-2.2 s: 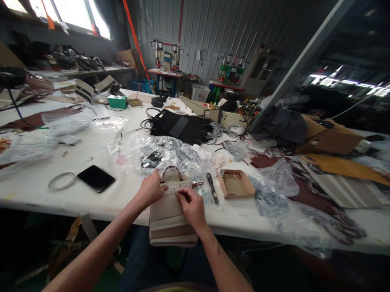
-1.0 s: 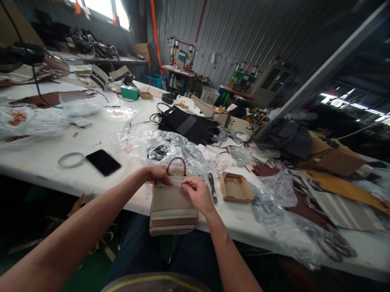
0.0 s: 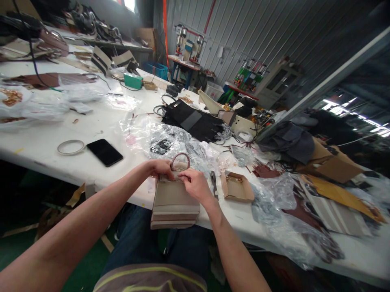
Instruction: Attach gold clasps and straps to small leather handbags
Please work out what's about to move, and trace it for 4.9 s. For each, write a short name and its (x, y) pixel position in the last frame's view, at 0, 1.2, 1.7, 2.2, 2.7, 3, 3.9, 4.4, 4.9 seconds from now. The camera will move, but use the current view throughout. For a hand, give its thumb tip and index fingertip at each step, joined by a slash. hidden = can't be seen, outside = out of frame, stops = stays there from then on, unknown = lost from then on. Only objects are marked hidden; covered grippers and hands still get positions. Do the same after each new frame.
dark metal hand tool: (214, 184) (214, 184) (214, 184) (215, 181) (231, 191) (203, 179) (193, 176) (194, 177) (192, 174)
right hand: (183, 177)/(176, 177) (183, 183)/(175, 184) (182, 184)/(176, 183) (209, 173)/(212, 174) (231, 171)/(231, 183) (206, 164)/(203, 182) (194, 162)/(192, 177) (197, 163)/(195, 179) (194, 161)/(193, 177)

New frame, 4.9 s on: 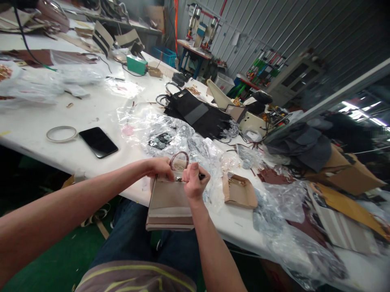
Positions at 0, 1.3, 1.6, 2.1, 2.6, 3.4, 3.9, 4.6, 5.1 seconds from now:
small beige leather handbag: (171, 200) (172, 205) (175, 204) (172, 203) (171, 205) (172, 203) (171, 202) (172, 204) (164, 209)
dark metal hand tool: (191, 178) (191, 181) (198, 173) (187, 172) (193, 183) (188, 170) (190, 178) (191, 173) (182, 168)
right hand: (195, 162)/(192, 180) (198, 162)/(193, 181) (205, 145)/(203, 166) (192, 146)/(194, 166) (207, 166)/(199, 183) (190, 142)/(191, 162) (208, 160)/(200, 179) (204, 145)/(201, 167) (186, 138)/(189, 159)

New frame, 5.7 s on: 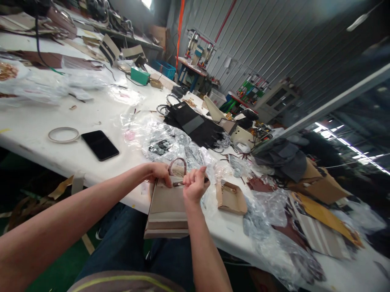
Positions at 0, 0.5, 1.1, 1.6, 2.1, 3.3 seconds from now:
dark metal hand tool: (190, 182) (211, 186) hidden hidden hidden hidden
left hand: (172, 188)/(175, 183) (173, 189)/(175, 184) (180, 190)/(180, 186) (180, 190)/(177, 187) (171, 195)/(163, 198) (167, 183)/(171, 171)
right hand: (206, 167)/(197, 183) (214, 160)/(213, 177) (195, 186)/(191, 177) (192, 190)/(188, 183) (190, 197)/(187, 188) (188, 187)/(189, 178)

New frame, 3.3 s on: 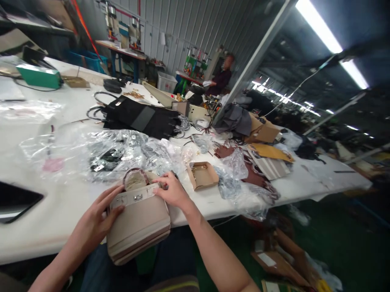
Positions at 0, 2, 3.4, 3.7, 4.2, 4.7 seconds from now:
small beige leather handbag: (139, 219) (142, 217) (137, 218) (140, 219) (138, 224) (134, 228)
small metal clasp plate: hidden hidden hidden (182, 184) (146, 191) (114, 203)
left hand: (123, 202)/(125, 186) (125, 204)/(129, 194) (124, 203)/(129, 193) (125, 206)/(128, 193) (118, 204)/(118, 198) (115, 204)/(119, 200)

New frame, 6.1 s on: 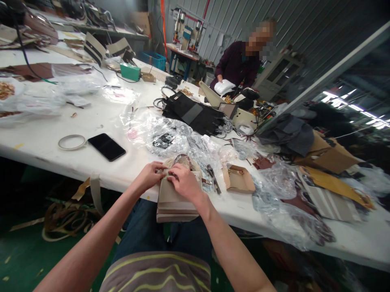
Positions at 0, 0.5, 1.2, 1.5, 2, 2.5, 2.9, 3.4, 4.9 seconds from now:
left hand: (168, 173)/(169, 170) (168, 173)/(168, 170) (166, 174)/(169, 171) (167, 174)/(168, 171) (169, 174)/(168, 169) (167, 171)/(168, 166) (190, 178)/(195, 171) (194, 183)/(197, 172) (196, 183)/(197, 172)
right hand: (171, 175)/(167, 175) (170, 175)/(167, 171) (180, 175)/(173, 173) (186, 184)/(183, 185) (188, 184)/(183, 183) (201, 179)/(196, 176) stops

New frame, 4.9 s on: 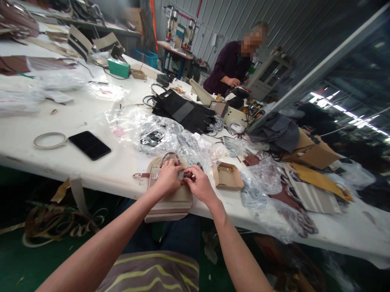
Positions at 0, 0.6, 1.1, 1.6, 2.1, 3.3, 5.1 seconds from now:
dark metal hand tool: hidden hidden hidden (208, 173) (212, 174) (196, 171) (187, 164)
right hand: (187, 178)/(183, 174) (187, 178)/(181, 174) (187, 176)/(182, 171) (202, 164)/(205, 164) (210, 157)/(210, 171) (198, 148)/(200, 165) (183, 150)/(185, 164)

